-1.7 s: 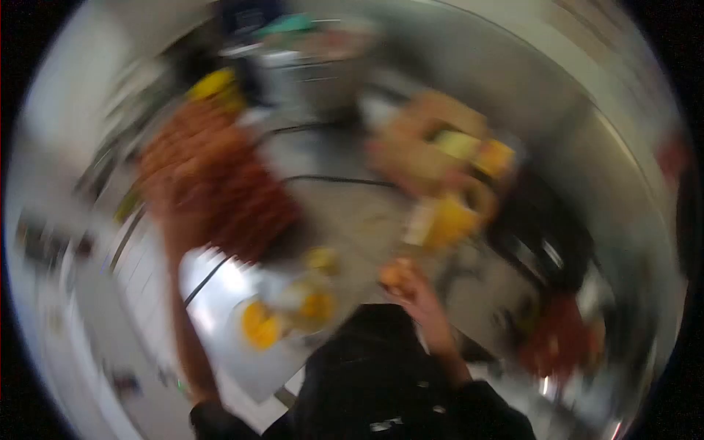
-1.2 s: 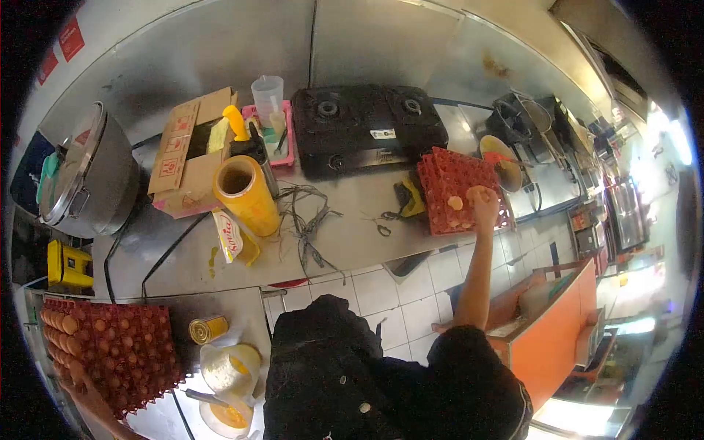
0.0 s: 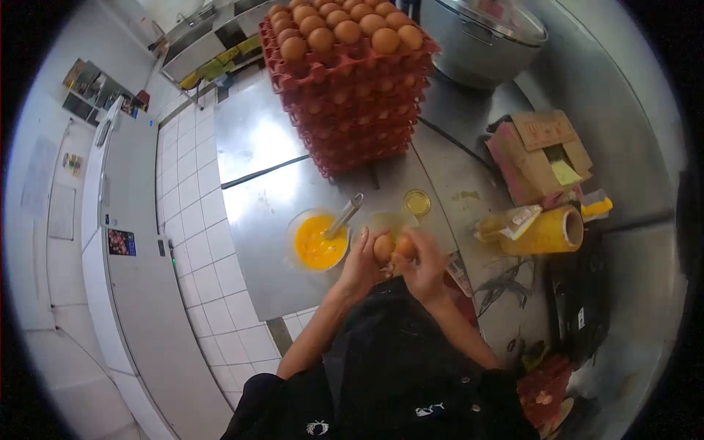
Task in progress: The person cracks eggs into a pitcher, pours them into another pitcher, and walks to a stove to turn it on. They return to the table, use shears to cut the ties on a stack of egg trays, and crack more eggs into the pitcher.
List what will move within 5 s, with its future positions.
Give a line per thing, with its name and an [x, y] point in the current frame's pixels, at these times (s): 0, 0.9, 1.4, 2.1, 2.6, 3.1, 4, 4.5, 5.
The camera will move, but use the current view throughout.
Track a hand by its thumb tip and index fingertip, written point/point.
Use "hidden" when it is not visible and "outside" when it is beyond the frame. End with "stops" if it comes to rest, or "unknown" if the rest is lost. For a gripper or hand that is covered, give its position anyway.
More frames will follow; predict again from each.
brown egg: [405, 246] [406, 246] [418, 241] [418, 244] [418, 285] hidden hidden [393, 256] [407, 248]
brown egg: [383, 247] [380, 247] [403, 238] [403, 239] [421, 280] [535, 381] [546, 426] hidden hidden
brown egg: [293, 48] [293, 48] [293, 48] [293, 48] [294, 49] [319, 107] [366, 222] [384, 250] [376, 238]
left hand: [363, 227]/[392, 230] [382, 251]/[386, 225] [384, 247]/[385, 229] [383, 245]/[379, 226] [302, 64]/[287, 41] [361, 64]/[356, 35] [355, 214]/[394, 215] [362, 230]/[395, 242] [356, 216]/[386, 228]
right hand: [393, 254]/[406, 227] [390, 255]/[391, 236] [405, 248]/[405, 228] [403, 247]/[404, 224] [417, 280]/[412, 259] [514, 372]/[517, 366] [507, 364]/[514, 353] [388, 262]/[404, 239] [390, 253]/[410, 236]

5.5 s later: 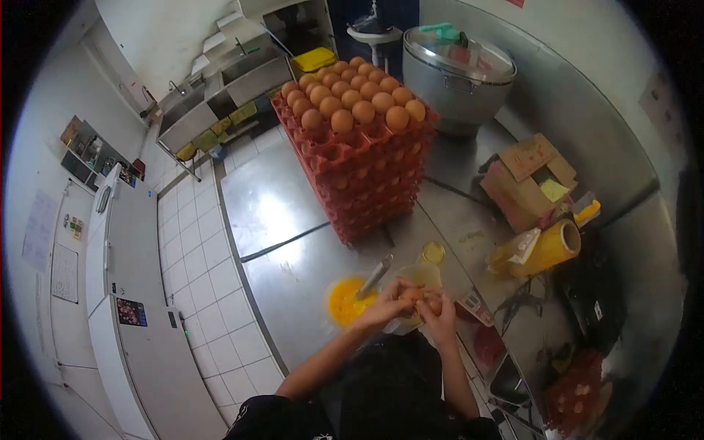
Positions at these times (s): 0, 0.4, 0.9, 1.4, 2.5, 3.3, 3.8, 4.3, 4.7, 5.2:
brown egg: [433, 302] [431, 313] [429, 303] [429, 303] [436, 303] hidden hidden hidden [456, 313] [413, 300]
brown egg: [410, 296] [415, 303] [415, 295] [415, 295] [420, 293] [487, 319] [587, 410] [588, 391] stops
brown egg: [342, 121] [342, 121] [342, 121] [342, 121] [342, 121] hidden hidden [386, 251] [423, 305] [401, 300]
left hand: [412, 302]/[415, 285] [410, 310]/[413, 292] [413, 301]/[414, 286] [411, 303]/[414, 288] [403, 302]/[417, 283] [353, 129]/[346, 113] [389, 127]/[381, 114] [368, 244]/[385, 235] [411, 295]/[431, 291] [397, 289]/[413, 286]
right hand: [421, 304]/[428, 290] [419, 312]/[425, 295] [419, 307]/[425, 288] [419, 305]/[426, 290] [431, 310]/[431, 287] [493, 336]/[499, 314] [586, 413]/[585, 414] [600, 394]/[604, 390] [451, 320]/[460, 300] [412, 306]/[420, 285]

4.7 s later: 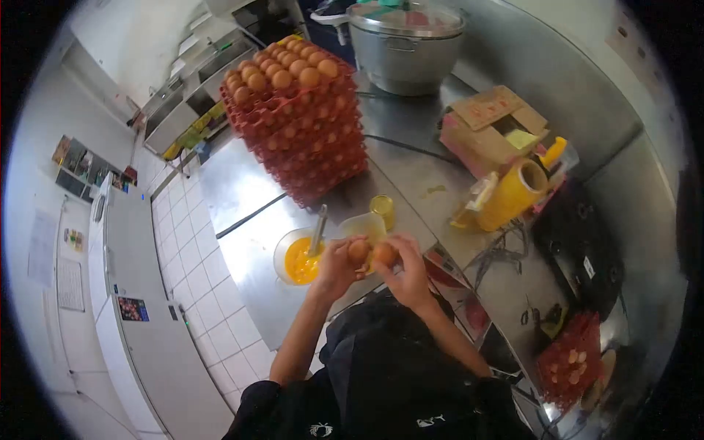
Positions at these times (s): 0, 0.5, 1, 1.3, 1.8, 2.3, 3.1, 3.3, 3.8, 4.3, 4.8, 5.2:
brown egg: [384, 255] [342, 245] [368, 249] [375, 242] [384, 237] [363, 258] [454, 260] hidden hidden hidden hidden hidden
brown egg: [359, 252] [339, 249] [350, 244] [352, 244] [364, 233] [354, 239] [443, 238] [569, 294] [590, 364] [583, 367] stops
brown egg: [243, 96] [243, 96] [243, 96] [243, 96] [243, 96] [243, 96] [285, 79] [282, 74] [264, 75] [242, 152] [231, 243] [228, 240]
left hand: [342, 240]/[366, 238] [330, 237]/[350, 235] [346, 247]/[348, 236] [343, 249]/[352, 231] [337, 248]/[346, 214] [346, 252]/[345, 210] [316, 82]/[305, 65] [314, 80]/[307, 61] [290, 75]/[281, 57] [233, 114]/[237, 103] [246, 233]/[255, 222] [252, 232]/[260, 218]
right hand: [380, 263]/[387, 241] [341, 251]/[348, 229] [354, 247]/[360, 236] [357, 244]/[361, 236] [365, 236]/[370, 228] [366, 238]/[357, 239] [457, 235]/[442, 231] [582, 296]/[575, 285] [598, 354]/[590, 361] [605, 337]/[605, 339] [556, 312]/[561, 312] [568, 308]/[567, 311]

